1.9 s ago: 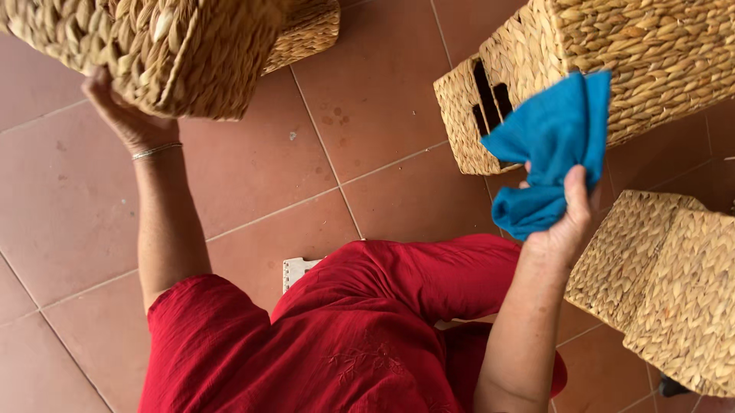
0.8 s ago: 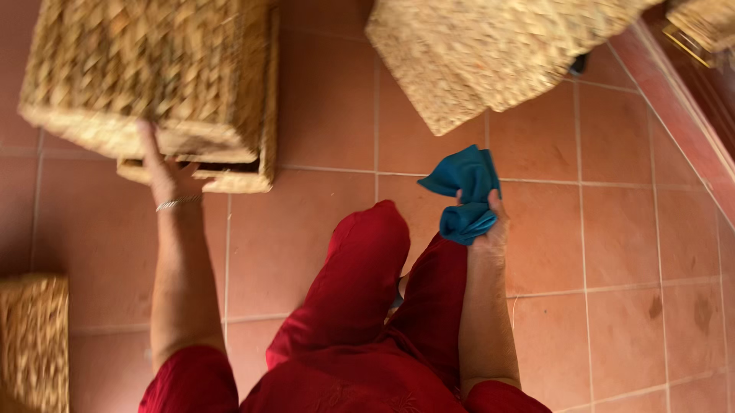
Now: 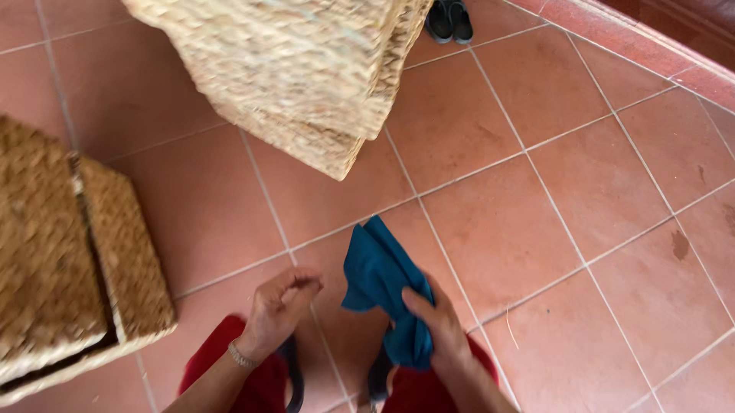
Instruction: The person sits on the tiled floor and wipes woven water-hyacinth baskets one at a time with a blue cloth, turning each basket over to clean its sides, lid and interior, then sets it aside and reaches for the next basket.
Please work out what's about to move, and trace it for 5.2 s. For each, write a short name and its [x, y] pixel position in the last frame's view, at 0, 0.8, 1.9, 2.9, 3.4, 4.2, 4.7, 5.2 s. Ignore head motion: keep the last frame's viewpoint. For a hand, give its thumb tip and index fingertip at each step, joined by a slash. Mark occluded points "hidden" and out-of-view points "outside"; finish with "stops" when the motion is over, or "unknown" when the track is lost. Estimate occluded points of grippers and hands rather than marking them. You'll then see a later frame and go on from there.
blue cloth: [388, 287] [396, 348] [640, 40] outside outside outside outside outside
unfinished basket with yellow frame: outside outside outside outside [729, 20] [710, 43] stops
left hand: [305, 293]/[309, 283] [340, 358]/[339, 353] [487, 88]/[484, 96] outside outside outside outside outside
right hand: [405, 292]/[399, 271] [413, 322]/[395, 320] [684, 11]/[639, 40] outside outside outside outside outside

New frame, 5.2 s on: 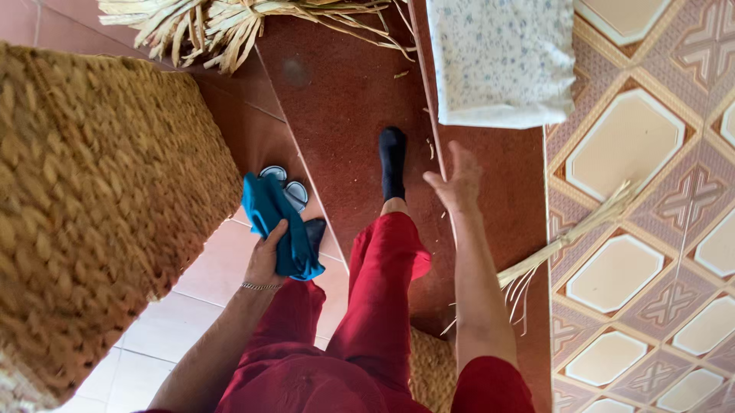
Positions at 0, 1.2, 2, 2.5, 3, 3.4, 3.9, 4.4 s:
blue cloth: [279, 226] [314, 192] [261, 205] [254, 291] [289, 287] [296, 271] [278, 155] [305, 143]
pair of black sandals: [285, 187] [285, 187] [285, 187] [285, 187] [285, 187] [285, 187] [285, 187] [243, 199]
black-handled scissors: hidden [502, 53] hidden hidden outside outside hidden hidden
left hand: [284, 223]/[291, 219] [313, 190]/[316, 186] [259, 212]/[261, 195] [246, 321]/[234, 307] [274, 331]/[266, 317] [280, 293]/[273, 281] [333, 131]/[282, 149] [261, 189]/[245, 197]
right hand: [425, 175]/[452, 140] [481, 111]/[489, 39] outside [476, 16]/outside outside outside [292, 147]/[275, 143] [301, 148]/[299, 139]

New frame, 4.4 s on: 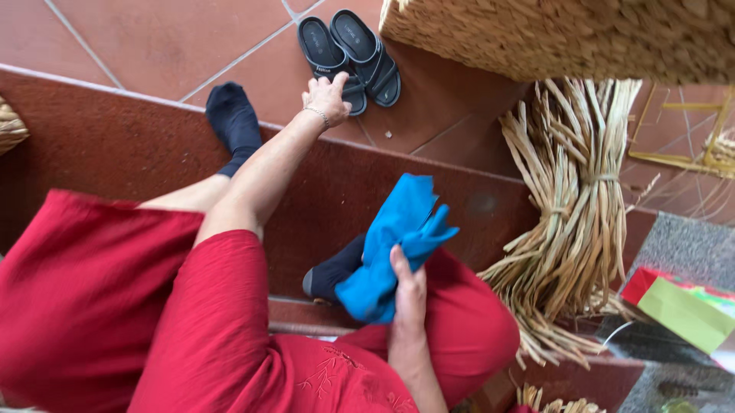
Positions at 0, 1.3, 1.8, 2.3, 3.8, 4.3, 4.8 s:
blue cloth: [396, 247] [400, 240] [575, 255] outside [425, 114] [230, 196] [362, 121]
pair of black sandals: [348, 61] [75, 31] stops
woven basket with handle slots: [514, 19] [514, 19] outside outside [344, 162] [364, 145] [357, 144]
left hand: [352, 105]/[351, 71] outside unknown
right hand: [399, 248]/[399, 232] [415, 239]/[406, 221] [607, 257]/[591, 229] outside [412, 160]/[454, 123] [297, 230]/[273, 213] [333, 175]/[354, 140]

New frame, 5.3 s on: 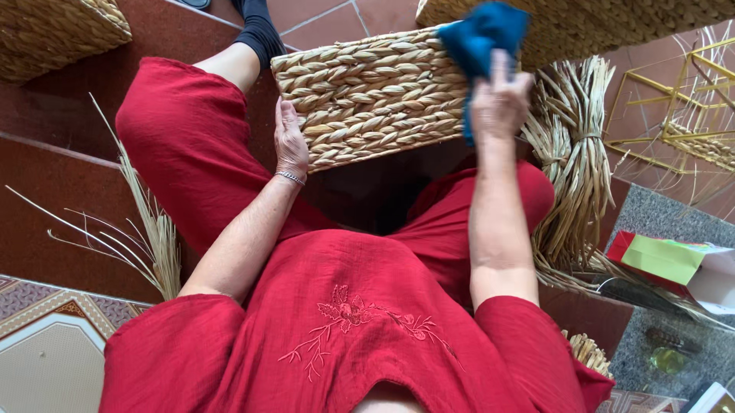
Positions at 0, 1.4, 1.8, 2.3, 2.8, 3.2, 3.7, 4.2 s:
blue cloth: [482, 46] [299, 108] [499, 78] [310, 109] [429, 85] [423, 69] [475, 48] [440, 68]
left hand: [282, 96]/[283, 86] [281, 116]/[278, 102] [273, 112]/[277, 103] [269, 115]/[276, 105] [274, 110]/[280, 102] [276, 109]/[281, 102] [281, 107]/[283, 100] [278, 113]/[281, 104]
right hand: [477, 78]/[496, 47] [330, 148]/[313, 123] [498, 75]/[523, 52] [324, 153]/[320, 116] [463, 84]/[453, 73] [391, 114]/[432, 71] [460, 96]/[465, 62] [463, 107]/[457, 77]

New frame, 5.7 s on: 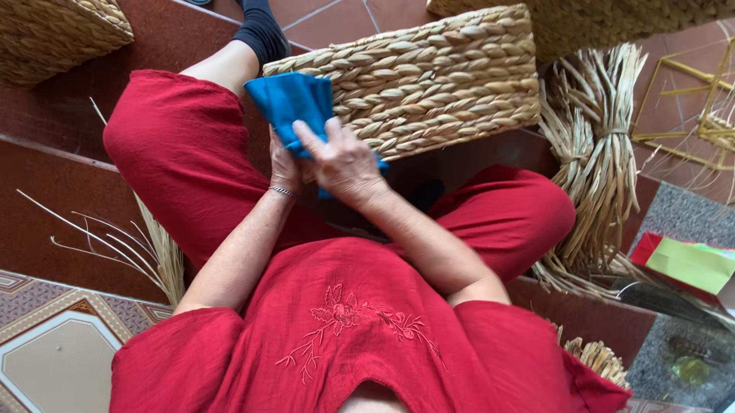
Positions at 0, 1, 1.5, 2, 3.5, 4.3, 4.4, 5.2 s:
blue cloth: [293, 109] [622, 100] [382, 114] [452, 8] outside [421, 1] [448, 15] [353, 38]
woven basket with handle slots: [402, 89] [437, 89] [432, 90] [359, 114] [336, 116] [338, 67] [350, 65] [357, 35]
left hand: [272, 118]/[284, 103] [287, 112]/[301, 101] [254, 58]/[267, 19] [227, 85]/[255, 70] [211, 66]/[250, 58] outside outside outside
right hand: [321, 149]/[306, 116] [603, 113]/[613, 97] [384, 188]/[407, 130] [446, 19]/outside [422, 44]/outside [429, 49]/[427, 0] [455, 55]/[455, 1] [414, 78]/[367, 47]

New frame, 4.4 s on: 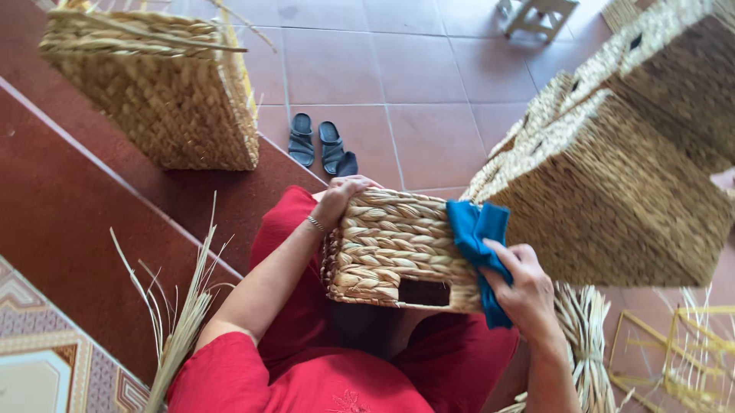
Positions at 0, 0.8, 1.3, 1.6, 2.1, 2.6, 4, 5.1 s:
blue cloth: [480, 247] [417, 237] [373, 218] [334, 232] [482, 258] [438, 224] [339, 178] [462, 265]
woven basket with handle slots: [404, 250] [412, 234] [416, 234] [417, 235] [412, 233] [410, 226] [409, 222] [415, 219]
left hand: [361, 183]/[375, 190] [376, 164]/[388, 170] [374, 160]/[386, 166] [370, 161]/[383, 169] [367, 155]/[377, 162] [366, 228]/[350, 189] [366, 242]/[348, 196] [362, 249]/[341, 200]
right hand: [481, 270]/[486, 241] [449, 274]/[426, 245] [402, 257]/[377, 233] [363, 275]/[342, 248] [489, 291]/[484, 270] [448, 249]/[441, 228] [363, 201]/[339, 180] [475, 301]/[455, 279]

